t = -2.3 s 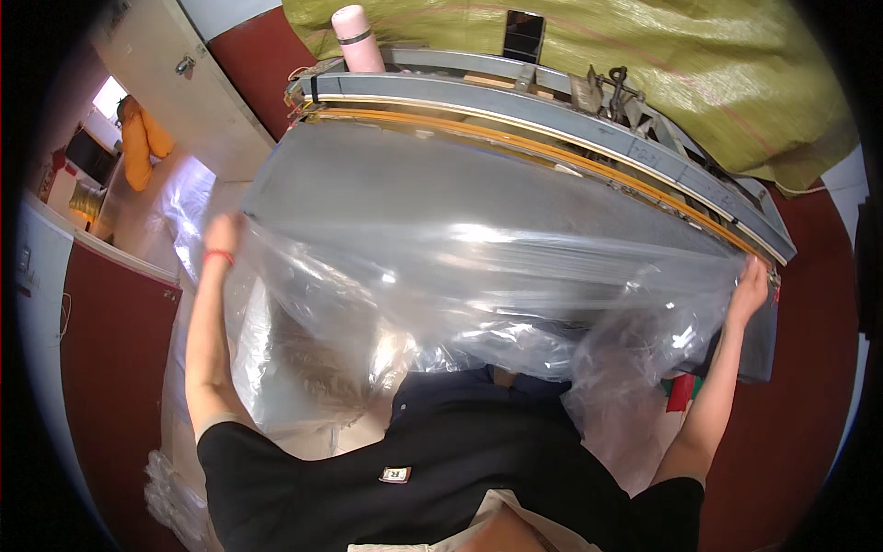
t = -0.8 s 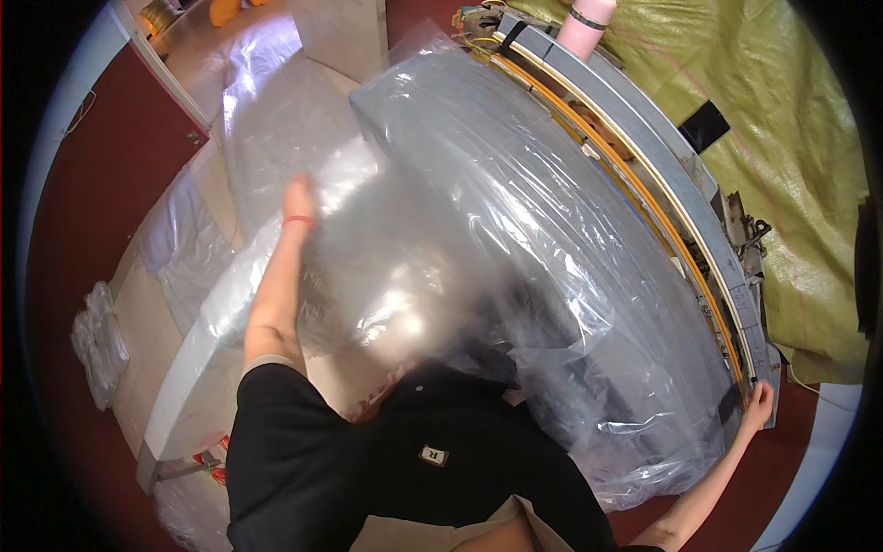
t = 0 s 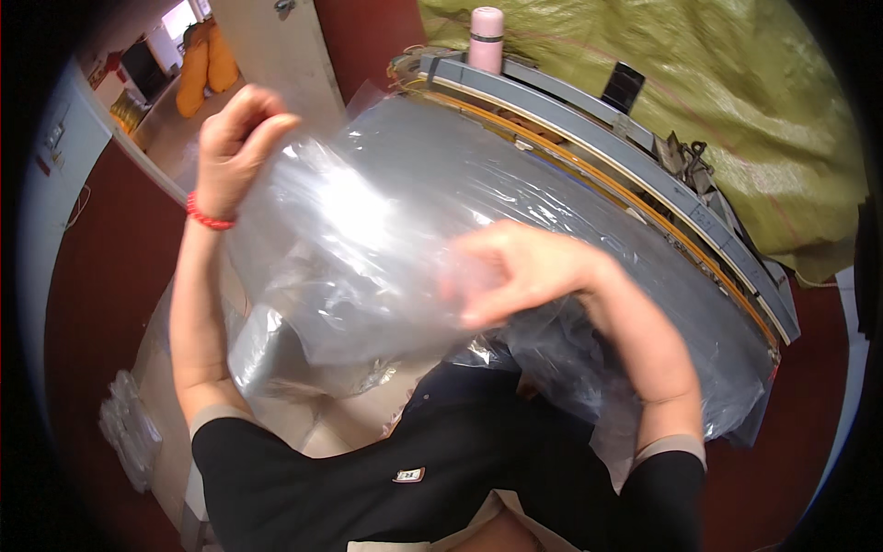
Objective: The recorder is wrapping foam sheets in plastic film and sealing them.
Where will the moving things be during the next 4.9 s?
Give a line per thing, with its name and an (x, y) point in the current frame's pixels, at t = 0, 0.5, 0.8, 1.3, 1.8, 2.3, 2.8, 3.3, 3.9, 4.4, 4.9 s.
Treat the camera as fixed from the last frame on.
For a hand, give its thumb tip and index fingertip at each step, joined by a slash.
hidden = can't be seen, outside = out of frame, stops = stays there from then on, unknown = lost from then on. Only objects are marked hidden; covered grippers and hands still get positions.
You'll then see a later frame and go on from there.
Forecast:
clear plastic film: (400, 262) (458, 196) (504, 281) (650, 328) (658, 340) (650, 358) (663, 361) (596, 326) (553, 300) (561, 307) (634, 310)
left hand: (290, 120)/(279, 119) (210, 266)/(204, 256) (317, 345)/(317, 328) (677, 277)/(672, 274) (670, 246)/(668, 246) (609, 282)/(606, 278) (610, 284)/(607, 273) (394, 141)/(390, 139) (467, 186)/(471, 165) (520, 193)/(518, 182) (517, 96)/(523, 104)
right hand: (474, 321)/(449, 294) (640, 196)/(620, 179) (673, 254)/(665, 239) (730, 321)/(735, 311) (734, 344)/(722, 330) (741, 365)/(739, 368) (756, 388)/(756, 398) (757, 389)/(757, 395) (758, 392)/(756, 402) (774, 410)/(773, 406) (798, 388)/(794, 383)

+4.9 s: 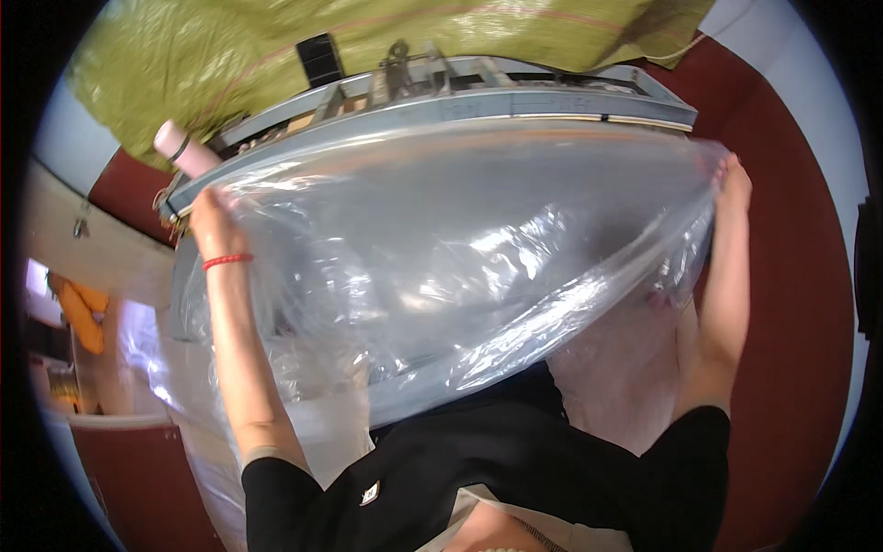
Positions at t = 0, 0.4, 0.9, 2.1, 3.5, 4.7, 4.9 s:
clear plastic film: (455, 262) (427, 259) (429, 244) (415, 297) (412, 303) (407, 312) (418, 306)
left hand: (213, 185)/(222, 186) (216, 213)/(220, 220) (215, 208)/(218, 218) (274, 298)/(257, 279) (215, 283)/(198, 269) (231, 264)/(223, 256) (241, 253)/(234, 247)
right hand: (734, 156)/(725, 154) (634, 127)/(637, 132) (653, 134)/(658, 138) (609, 165)/(614, 169) (661, 187)/(667, 197) (665, 185)/(668, 196) (674, 187)/(674, 193)

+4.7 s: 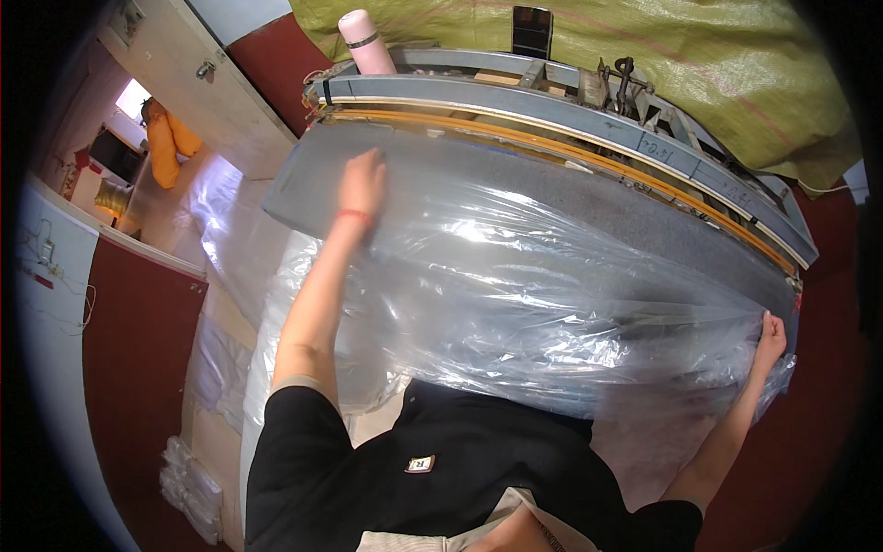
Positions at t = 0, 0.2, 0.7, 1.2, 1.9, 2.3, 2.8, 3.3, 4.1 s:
clear plastic film: (517, 297) (528, 297) (559, 273) (570, 264) (586, 301) (578, 321) (563, 318) (567, 335) (545, 342)
left hand: (382, 165)/(377, 154) (395, 161)/(390, 152) (369, 114)/(369, 123) (358, 117)/(360, 120) (335, 239)/(329, 231) (458, 350)/(457, 352) (434, 233)/(438, 189) (625, 278)/(624, 269) (529, 389)/(541, 385)
right hand: (769, 312)/(766, 324) (775, 319)/(771, 324) (766, 244)/(764, 248) (775, 264)/(778, 266) (785, 379)/(788, 398) (803, 360)/(802, 363) (729, 172)/(710, 165) (645, 303)/(650, 282) (676, 209)/(668, 213)

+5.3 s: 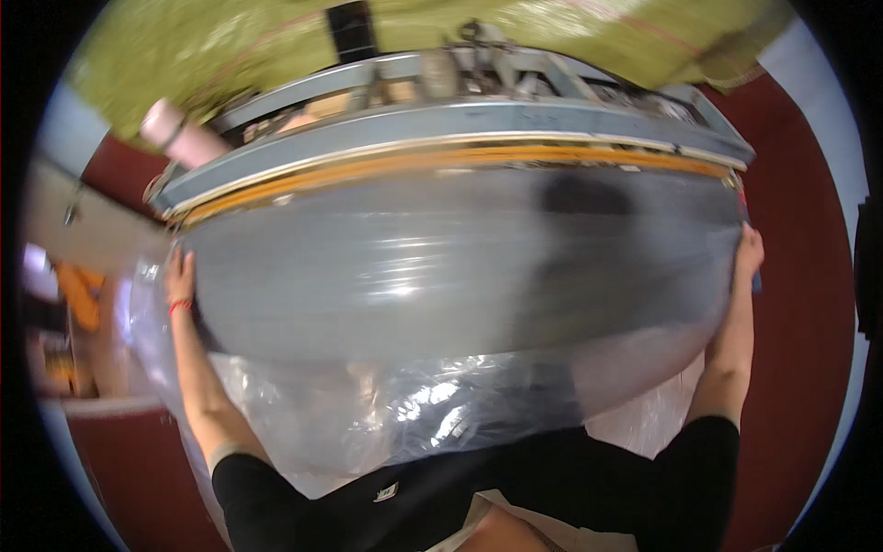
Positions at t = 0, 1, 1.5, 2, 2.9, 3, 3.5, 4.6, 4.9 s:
clear plastic film: (448, 324) (474, 324) (532, 345) (530, 297) (568, 308) (571, 310) (610, 322) (426, 329) (451, 304)
left hand: (190, 255)/(178, 244) (224, 238)/(214, 224) (221, 236)/(209, 223) (185, 234)/(175, 227) (660, 379)/(672, 350) (671, 366)/(680, 330) (678, 411)/(679, 415) (147, 257)/(134, 236) (298, 300)/(282, 263)
right hand: (746, 225)/(749, 228) (714, 271)/(721, 267) (768, 310)/(760, 312) (718, 206)/(719, 210) (734, 206)/(727, 216) (732, 207)/(726, 216) (736, 208)/(729, 215) (743, 213)/(742, 223) (743, 217)/(742, 227)

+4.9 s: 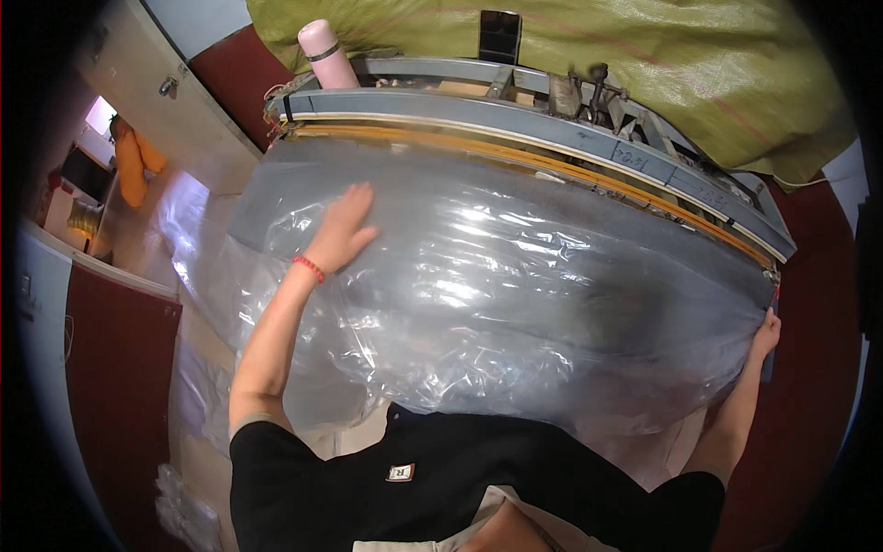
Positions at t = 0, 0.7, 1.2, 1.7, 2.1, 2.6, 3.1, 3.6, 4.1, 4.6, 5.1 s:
clear plastic film: (490, 304) (488, 304) (498, 301) (510, 299) (551, 293) (559, 280) (561, 277) (561, 276) (563, 279) (550, 295) (476, 337)
left hand: (371, 236)/(369, 199) (395, 182)/(388, 178) (401, 174)/(405, 158) (400, 166)/(396, 161) (346, 139)/(347, 148) (348, 128)/(343, 137) (350, 130)/(350, 135) (350, 129)/(351, 132) (334, 133)/(340, 141) (357, 156)/(358, 155) (377, 226)/(378, 219)
right hand: (771, 307)/(768, 318) (772, 310)/(768, 321) (778, 320)/(769, 328) (779, 327)/(771, 332) (759, 261)/(753, 268) (755, 249)/(756, 261) (756, 255)/(759, 259) (754, 252)/(763, 257) (766, 263)/(766, 268) (780, 289)/(779, 288) (488, 215)/(502, 176)

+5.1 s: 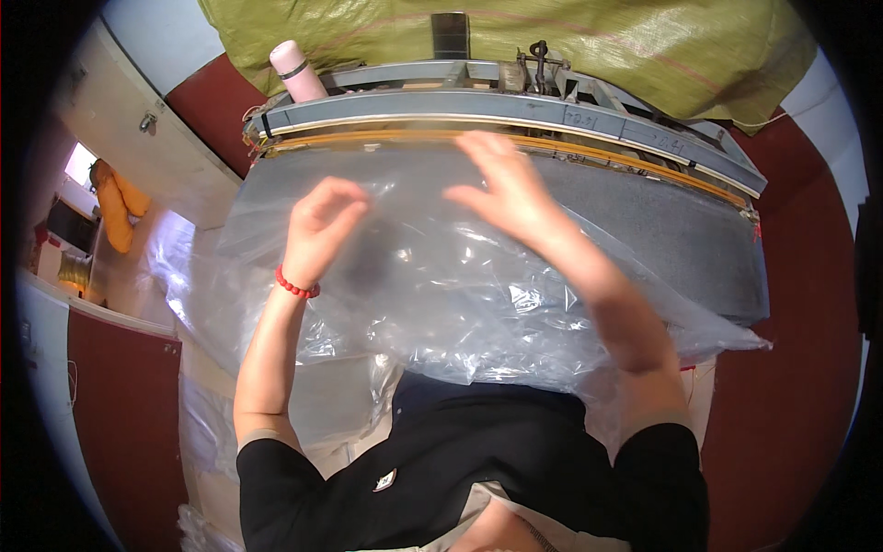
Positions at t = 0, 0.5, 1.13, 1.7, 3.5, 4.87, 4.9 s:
clear plastic film: (462, 297) (499, 311) (449, 250) (487, 254) (496, 292) (501, 281) (507, 281)
left hand: (359, 204)/(358, 198) (319, 322)/(320, 314) (205, 204)/(190, 199) (276, 168)/(265, 165) (161, 264)/(170, 256) (374, 167)/(369, 162) (372, 168)/(367, 166)
right hand: (456, 183)/(463, 148) (730, 241)/(728, 241) (766, 280)/(766, 288) (765, 280)/(767, 290) (762, 268)/(765, 275) (786, 295)/(781, 293) (787, 294)/(782, 292)

